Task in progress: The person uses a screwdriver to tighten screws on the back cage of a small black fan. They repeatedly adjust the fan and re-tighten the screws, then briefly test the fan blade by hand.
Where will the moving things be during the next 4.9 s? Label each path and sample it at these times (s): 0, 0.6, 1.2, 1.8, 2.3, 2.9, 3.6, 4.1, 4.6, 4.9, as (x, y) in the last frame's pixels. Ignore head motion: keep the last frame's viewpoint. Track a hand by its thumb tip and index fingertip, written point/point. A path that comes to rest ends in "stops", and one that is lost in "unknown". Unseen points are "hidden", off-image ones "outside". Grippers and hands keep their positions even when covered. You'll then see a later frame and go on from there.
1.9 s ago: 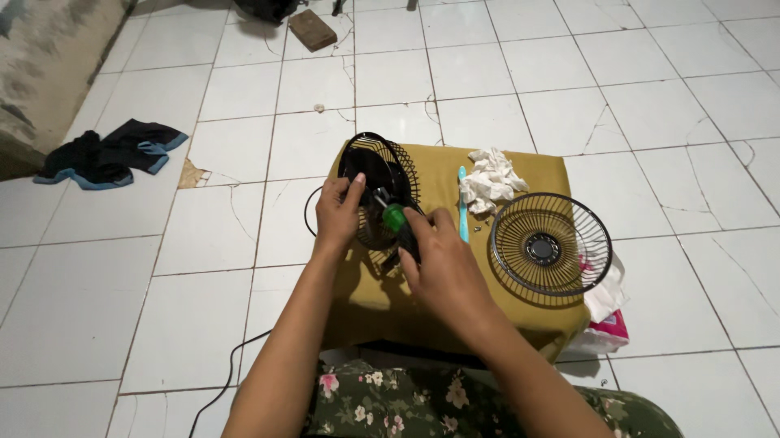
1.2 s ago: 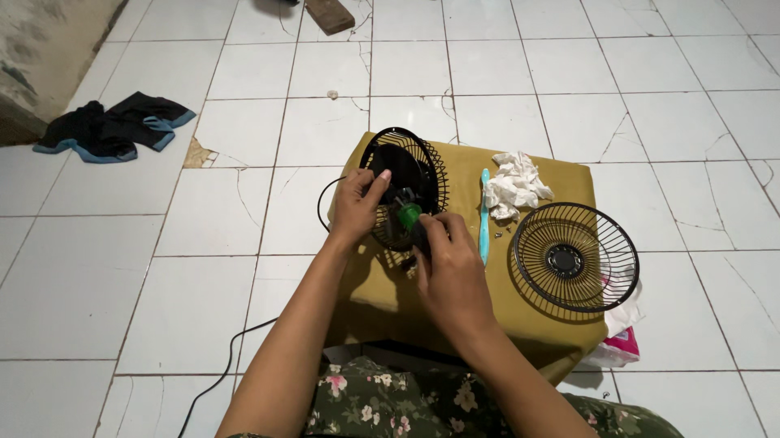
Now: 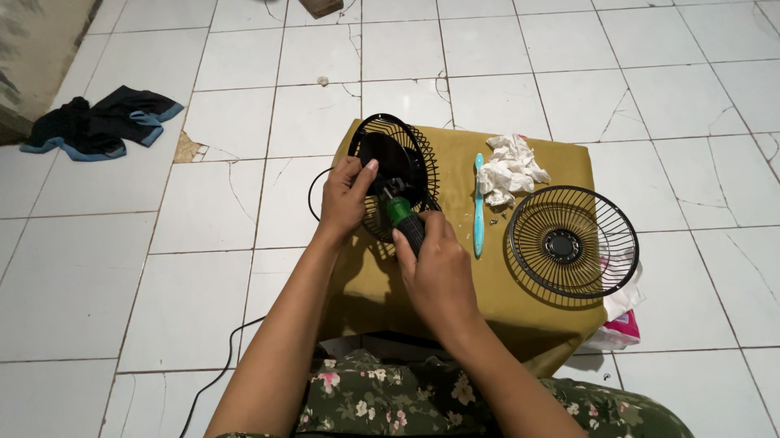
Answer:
right hand: (397, 232)/(421, 218) (399, 251)/(426, 227) (397, 240)/(424, 227) (400, 246)/(428, 223) (393, 248)/(430, 228) (396, 245)/(427, 228) (397, 250)/(426, 244) (399, 250)/(433, 240) (397, 250)/(430, 243) (391, 256)/(433, 233)

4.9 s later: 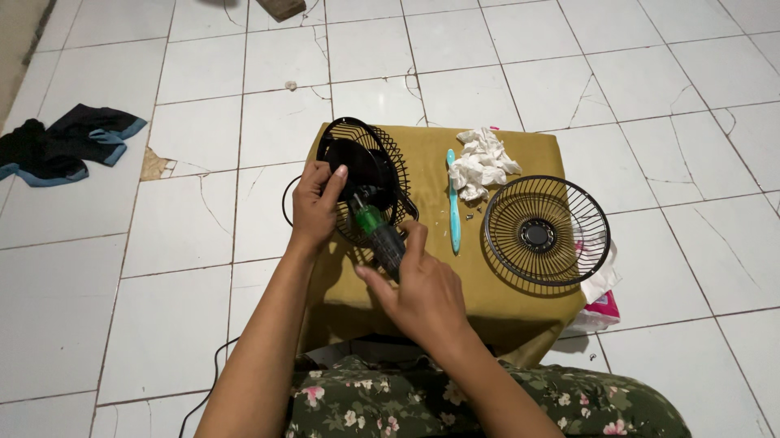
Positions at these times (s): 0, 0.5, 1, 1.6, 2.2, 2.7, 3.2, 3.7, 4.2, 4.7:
right hand: (367, 260)/(407, 233) (367, 258)/(405, 232) (370, 255)/(405, 237) (379, 256)/(387, 229) (379, 247)/(408, 212) (387, 258)/(379, 236) (382, 257)/(413, 230) (368, 256)/(408, 228) (373, 255)/(411, 229) (368, 258)/(408, 231)

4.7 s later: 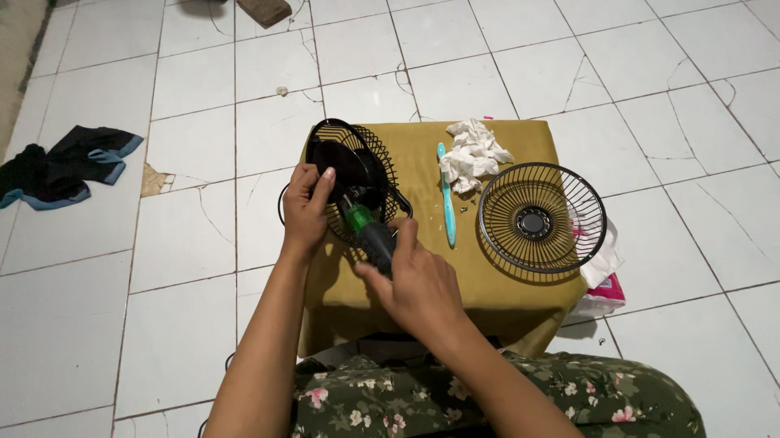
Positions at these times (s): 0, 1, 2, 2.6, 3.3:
left hand: (331, 172)/(331, 189) (331, 171)/(328, 189) (321, 147)/(324, 189) stops
right hand: (356, 259)/(396, 230) (349, 254)/(394, 252) (354, 227)/(381, 230) (359, 225)/(390, 230) (358, 229)/(385, 241)

